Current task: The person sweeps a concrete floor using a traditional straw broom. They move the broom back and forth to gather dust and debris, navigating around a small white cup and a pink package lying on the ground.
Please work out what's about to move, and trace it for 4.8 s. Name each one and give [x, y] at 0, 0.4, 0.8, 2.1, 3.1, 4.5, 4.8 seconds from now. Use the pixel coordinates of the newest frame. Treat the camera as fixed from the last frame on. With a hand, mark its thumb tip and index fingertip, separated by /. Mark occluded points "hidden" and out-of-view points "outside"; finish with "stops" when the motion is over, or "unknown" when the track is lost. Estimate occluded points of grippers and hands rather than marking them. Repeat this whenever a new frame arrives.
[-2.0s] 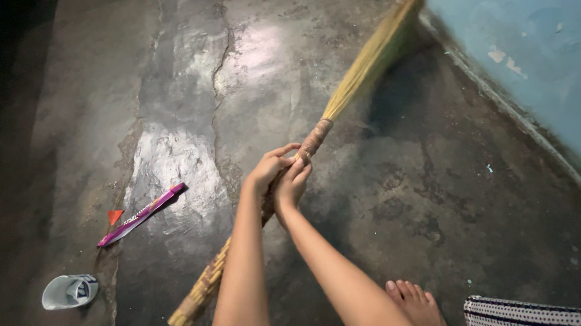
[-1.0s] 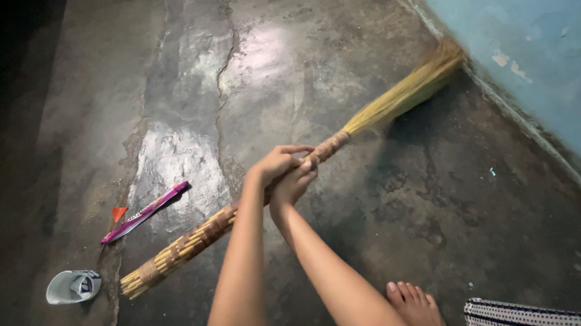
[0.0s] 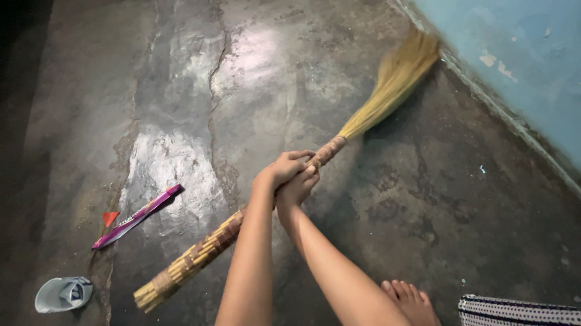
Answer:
straw broom: [325, 153] [330, 155] [309, 129] [314, 141] [325, 148] [253, 91] [255, 73]
left hand: [306, 166]/[315, 155] [303, 167]/[316, 156] [292, 147]/[298, 134] [292, 157]/[301, 145] [301, 163]/[308, 153] [255, 118]/[250, 106] [260, 102]/[254, 90]
right hand: [311, 166]/[310, 163] [318, 179]/[318, 174] [391, 307]/[392, 277] [316, 192]/[321, 181] [380, 285]/[383, 264] [258, 114]/[260, 111] [264, 96]/[266, 94]

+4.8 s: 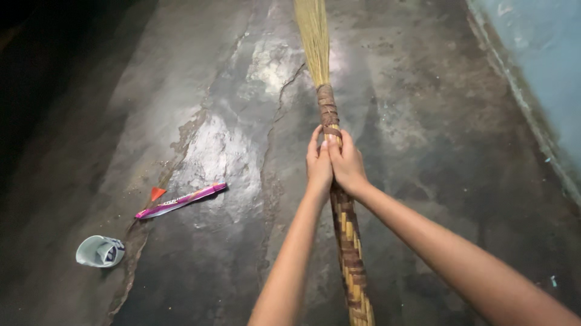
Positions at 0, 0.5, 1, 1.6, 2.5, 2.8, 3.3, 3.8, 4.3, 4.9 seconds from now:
straw broom: [329, 111] [318, 94] [242, 122] [254, 125] [351, 163] [409, 168] [490, 166] [514, 160] outside outside
left hand: [324, 141]/[322, 126] [311, 123]/[307, 110] [234, 155]/[231, 139] [245, 149]/[248, 134] [345, 184]/[347, 185] [399, 184]/[405, 189] [477, 185]/[480, 195] [506, 184]/[511, 185] outside [579, 214]/[573, 182]
right hand: [330, 138]/[332, 134] [320, 119]/[323, 118] [240, 143]/[250, 149] [247, 147]/[260, 153] [351, 189]/[353, 195] [414, 199]/[417, 201] [495, 188]/[486, 195] [533, 187]/[523, 179] outside outside

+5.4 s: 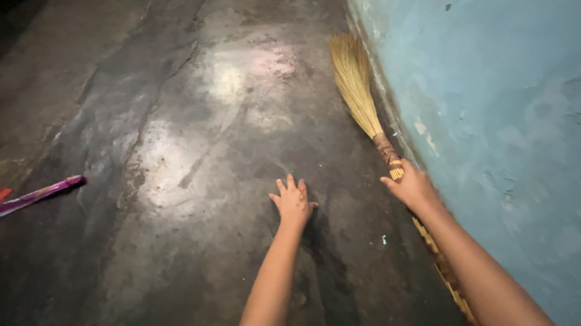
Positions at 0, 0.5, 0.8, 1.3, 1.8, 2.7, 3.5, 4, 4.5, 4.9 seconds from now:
straw broom: [388, 152] [380, 159] [414, 156] [381, 164] [360, 172] [364, 169] [388, 165] [366, 169] [380, 168] [378, 168]
left hand: [317, 205]/[303, 179] [316, 203]/[304, 173] [300, 192]/[306, 178] [303, 226]/[300, 180] [303, 228]/[299, 182] [305, 228]/[299, 183] [304, 227]/[297, 180] [302, 225]/[292, 178] [298, 223]/[275, 165] [273, 194]/[246, 154]
right hand: [384, 179]/[401, 161] [382, 187]/[398, 173] [411, 184]/[430, 168] [376, 191]/[395, 164] [361, 198]/[374, 168] [366, 195]/[377, 167] [384, 190]/[401, 164] [367, 195]/[380, 167] [377, 192]/[393, 167] [377, 194]/[392, 167]

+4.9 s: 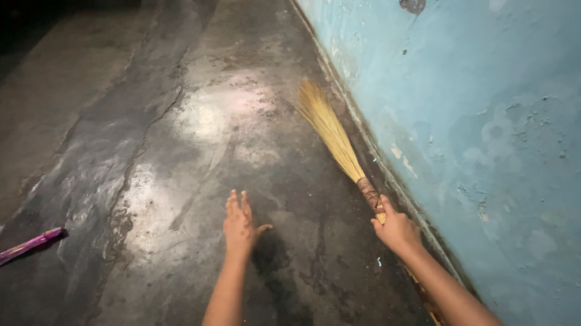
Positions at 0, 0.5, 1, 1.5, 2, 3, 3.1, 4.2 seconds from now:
straw broom: [371, 196] [359, 199] [348, 194] [380, 182] [347, 197] [353, 202] [347, 203] [329, 209]
left hand: [270, 229]/[242, 190] [266, 258]/[239, 213] [269, 261]/[243, 211] [269, 263]/[241, 211] [271, 263]/[243, 212] [270, 265]/[242, 212] [270, 264]/[242, 213] [267, 255]/[245, 211]
right hand: [374, 221]/[384, 193] [361, 226]/[370, 195] [352, 222]/[362, 198] [375, 200]/[387, 174] [348, 225]/[355, 188] [350, 224]/[361, 194] [347, 228]/[357, 196] [332, 235]/[336, 200]

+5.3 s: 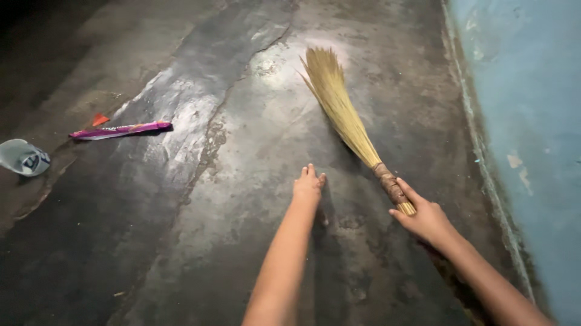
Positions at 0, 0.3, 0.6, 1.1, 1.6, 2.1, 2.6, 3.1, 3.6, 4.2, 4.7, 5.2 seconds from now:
straw broom: [390, 184] [374, 188] [362, 193] [361, 186] [368, 172] [324, 173] [312, 176] [317, 168] [302, 176] [308, 172] [285, 185] [278, 175]
left hand: [320, 176]/[320, 167] [320, 181]/[318, 173] [305, 174]/[303, 166] [286, 210]/[276, 169] [290, 207]/[281, 173] [286, 169]/[271, 161] [287, 193]/[286, 170] [279, 210]/[261, 168] [264, 188]/[266, 176] [251, 194]/[253, 169] [247, 207]/[239, 172] [231, 189]/[239, 168]
right hand: [392, 211]/[400, 175] [380, 218]/[384, 180] [369, 222]/[374, 182] [370, 218]/[371, 178] [372, 205]/[382, 164] [318, 192]/[336, 187] [310, 195]/[326, 193] [315, 187]/[326, 190] [299, 194]/[314, 193] [304, 191]/[321, 190] [281, 204]/[299, 202] [278, 199]/[291, 177]

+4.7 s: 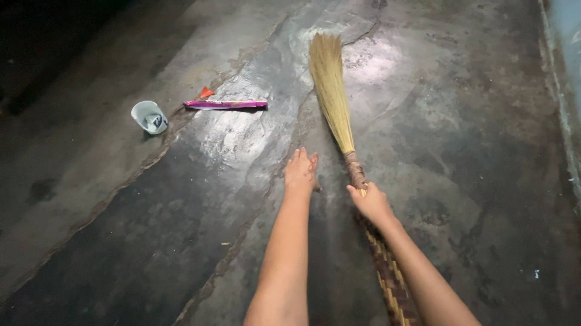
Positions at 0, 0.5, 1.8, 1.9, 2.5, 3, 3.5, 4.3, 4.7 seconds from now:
straw broom: [356, 171] [357, 159] [325, 166] [326, 165] [333, 163] [329, 154] [306, 159] [300, 159] [290, 132]
left hand: [317, 186]/[314, 153] [306, 167]/[315, 149] [294, 172]/[301, 149] [293, 173]/[300, 148] [290, 169]/[299, 145] [299, 162]/[306, 151] [296, 149]/[298, 139] [292, 156]/[284, 142] [262, 151]/[256, 139]
right hand: [350, 188]/[366, 190] [354, 182]/[368, 163] [324, 187]/[334, 159] [325, 186]/[334, 158] [335, 185]/[342, 158] [330, 182]/[339, 151] [307, 181]/[318, 157] [296, 180]/[310, 157] [291, 160]/[300, 135]

